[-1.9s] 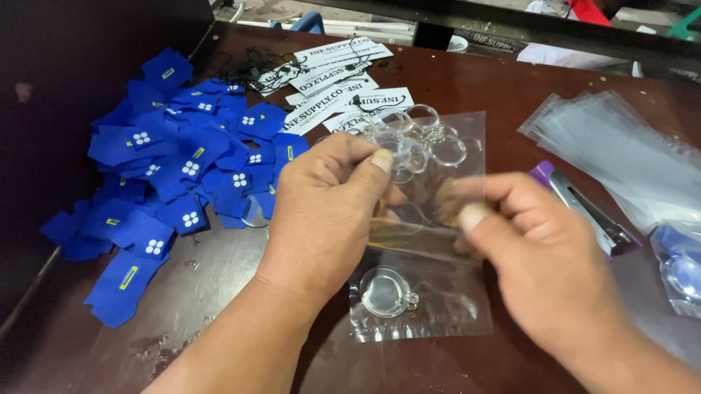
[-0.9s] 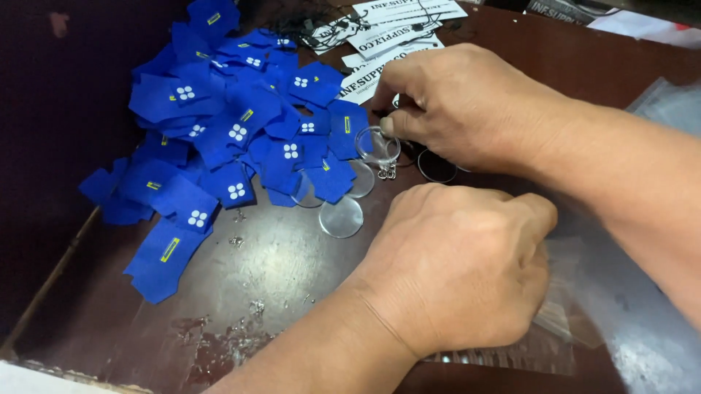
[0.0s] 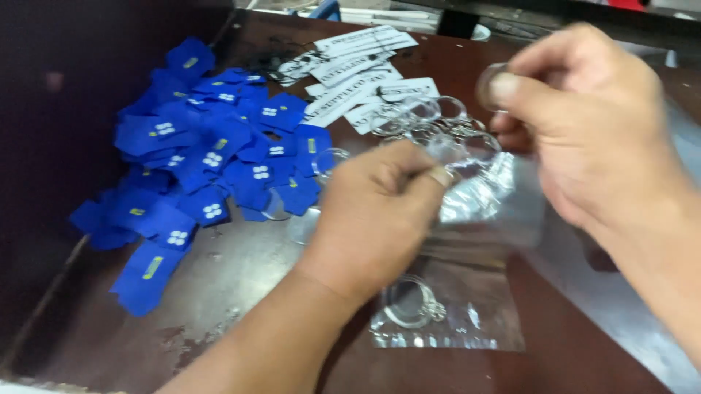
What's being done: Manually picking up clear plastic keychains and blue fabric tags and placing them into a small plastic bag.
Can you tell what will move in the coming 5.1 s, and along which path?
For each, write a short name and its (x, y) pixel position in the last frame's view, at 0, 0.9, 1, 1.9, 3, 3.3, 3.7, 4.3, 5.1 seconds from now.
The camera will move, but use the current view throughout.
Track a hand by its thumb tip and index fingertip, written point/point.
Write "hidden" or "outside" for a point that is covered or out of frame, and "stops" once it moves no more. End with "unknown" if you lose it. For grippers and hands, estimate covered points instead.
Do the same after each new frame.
clear plastic bag with keychain inside: (455, 257) (500, 262) (499, 263) (495, 265) (495, 244) (495, 245) (496, 246) (509, 250) (503, 247)
clear round plastic disc: (495, 88) (543, 164) (545, 162) (538, 156) (521, 164) (522, 171) (538, 155) (550, 146) (560, 157)
left hand: (442, 176)/(448, 188) (482, 175)/(489, 191) (483, 177)/(491, 193) (472, 170)/(485, 177) (472, 169)/(481, 171) (470, 165)/(482, 178) (471, 166)/(477, 174) (483, 188)/(486, 208) (473, 184)/(482, 199)
right hand: (487, 85)/(512, 75) (558, 158)/(547, 155) (553, 156)/(538, 153) (538, 149)/(542, 154) (523, 156)/(525, 159) (518, 161)/(527, 154) (543, 148)/(547, 153) (563, 139)/(569, 142) (572, 148)/(575, 157)

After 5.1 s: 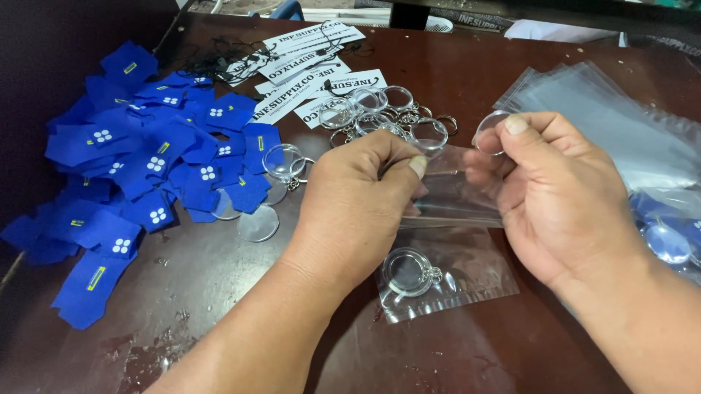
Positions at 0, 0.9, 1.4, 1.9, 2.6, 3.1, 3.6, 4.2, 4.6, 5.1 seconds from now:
clear plastic bag with keychain inside: (449, 224) (448, 229) (450, 227) (441, 232) (445, 227) (447, 227) (446, 227) (443, 224) (442, 224) (435, 226)
clear round plastic disc: (494, 132) (469, 156) (500, 124) (450, 161) (460, 155) (467, 149) (465, 153) (496, 139) (469, 154) (436, 158)
left hand: (415, 165)/(424, 179) (413, 159)/(420, 174) (413, 164)/(417, 182) (418, 164)/(420, 183) (417, 162)/(426, 179) (418, 164)/(424, 184) (417, 165)/(429, 178) (413, 155)/(422, 176) (408, 145)/(419, 164) (408, 150)/(419, 171)
right hand: (506, 124)/(509, 132) (479, 145)/(479, 151) (512, 118)/(515, 121) (452, 147)/(457, 151) (470, 144)/(475, 145) (480, 137)/(486, 138) (469, 147)/(470, 148) (499, 135)/(503, 142) (480, 143)/(484, 147) (440, 146)/(443, 145)

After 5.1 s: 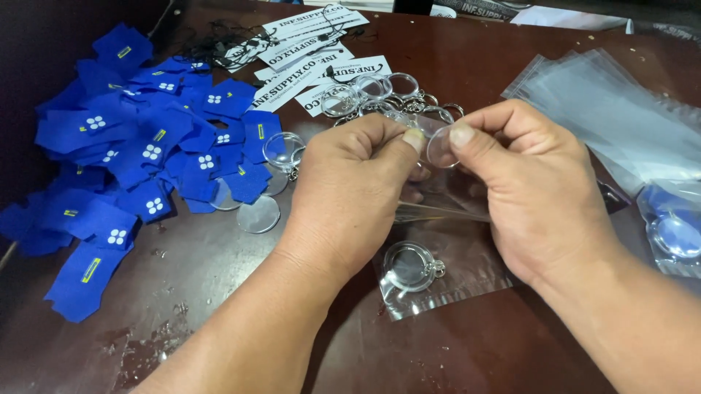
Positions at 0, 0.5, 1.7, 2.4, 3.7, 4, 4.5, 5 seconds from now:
clear plastic bag with keychain inside: (444, 217) (441, 223) (444, 172) (415, 151) (424, 172) stops
clear round plastic disc: (445, 147) (457, 170) (495, 223) (491, 222) (510, 239) (506, 245) stops
left hand: (418, 137)/(429, 159) (411, 130)/(418, 153) (394, 121)/(396, 126) (369, 110)/(364, 121) (377, 133)/(385, 114) (377, 134)/(384, 118) (378, 132)/(385, 119) (382, 132)/(386, 121)
right hand: (450, 134)/(453, 132) (463, 161)/(479, 110) (527, 112)/(524, 82) (478, 235)/(471, 203) (510, 248)/(495, 212) (553, 218)/(533, 223) outside/(553, 301) (677, 291)/(550, 300)

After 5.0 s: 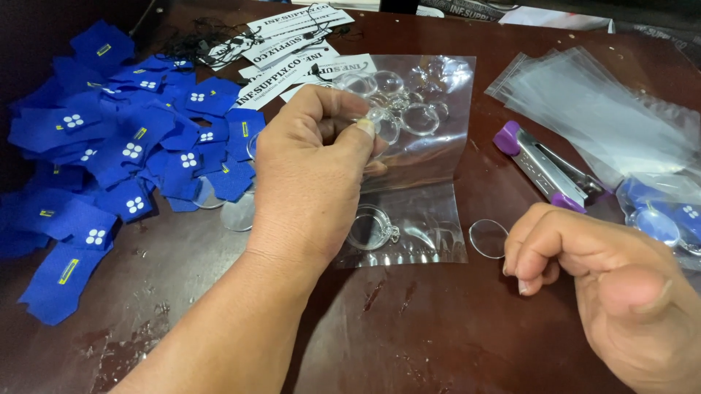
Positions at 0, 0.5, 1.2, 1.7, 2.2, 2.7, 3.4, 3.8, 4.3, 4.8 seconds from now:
clear plastic bag with keychain inside: (405, 170) (406, 168) (406, 169) (409, 170) (406, 171) (408, 171) (409, 170) (413, 178) (415, 189) (416, 220)
clear round plastic disc: (490, 239) (490, 239) (490, 239) (490, 239) (488, 238) (486, 237) (496, 250) (506, 142) (469, 57) (441, 94)
left hand: (363, 128)/(367, 117) (368, 126)/(370, 118) (365, 129)/(371, 120) (367, 130)/(373, 119) (365, 130)/(371, 118) (364, 133)/(373, 119) (366, 132)/(372, 119) (383, 118)/(380, 131) (400, 131)/(395, 149) (406, 138)/(399, 151)
right hand: (644, 275)/(532, 291) (557, 255)/(534, 288) (569, 265)/(513, 266) (553, 255)/(516, 265) (468, 229)/(468, 212) (483, 249)/(485, 221) (487, 253)/(485, 242) (527, 146)/(531, 131) (482, 48)/(483, 49) (448, 78)/(450, 78)

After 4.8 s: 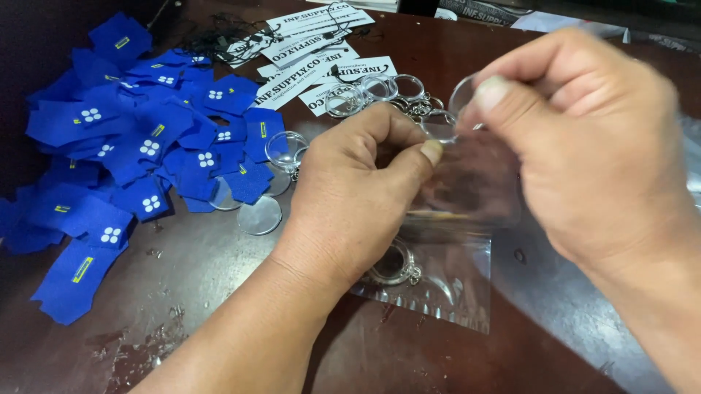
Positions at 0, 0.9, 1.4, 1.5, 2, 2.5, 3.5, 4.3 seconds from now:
clear plastic bag with keychain inside: (438, 232) (434, 221) (435, 222) (435, 222) (435, 217) (435, 216) (436, 216) (450, 194)
clear round plastic disc: (471, 103) (460, 110) (476, 86) (481, 90) (522, 90) (480, 91) (461, 147) (482, 80)
left hand: (432, 146)/(425, 160) (421, 137)/(416, 149) (426, 143)/(421, 151) (427, 144)/(422, 153) (422, 147)/(425, 150) (426, 155)/(418, 159) (423, 147)/(422, 155) (432, 106)/(426, 117)
right hand: (479, 87)/(481, 87) (465, 95)/(464, 97) (487, 66)/(488, 75) (494, 71)/(495, 77) (542, 71)/(545, 72) (486, 80)/(494, 68) (473, 140)/(474, 125) (493, 75)/(496, 55)

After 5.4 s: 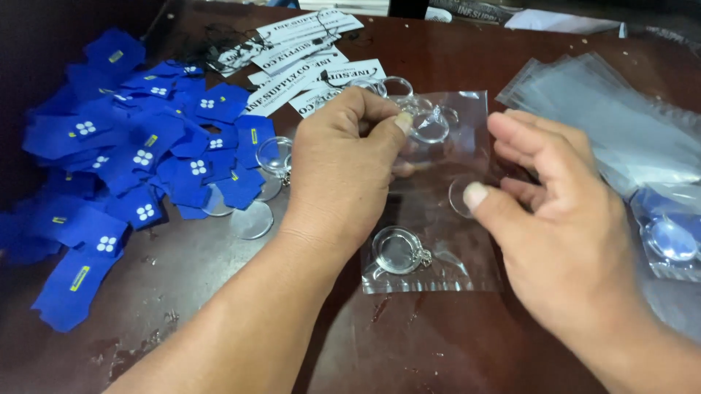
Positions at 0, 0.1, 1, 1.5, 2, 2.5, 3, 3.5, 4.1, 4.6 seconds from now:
clear round plastic disc: (468, 197) (478, 242) (474, 248) (474, 255) (478, 259) (499, 268) (515, 215) (468, 88) (432, 112) (438, 111)
right hand: (480, 189)/(499, 119) (472, 217)/(475, 153) (472, 258)/(469, 234) (480, 263)/(467, 234) (478, 279)/(468, 242) (490, 271)/(478, 246) (517, 219)/(511, 195) (476, 76)/(476, 65) (439, 99)/(433, 89) (448, 96)/(441, 86)

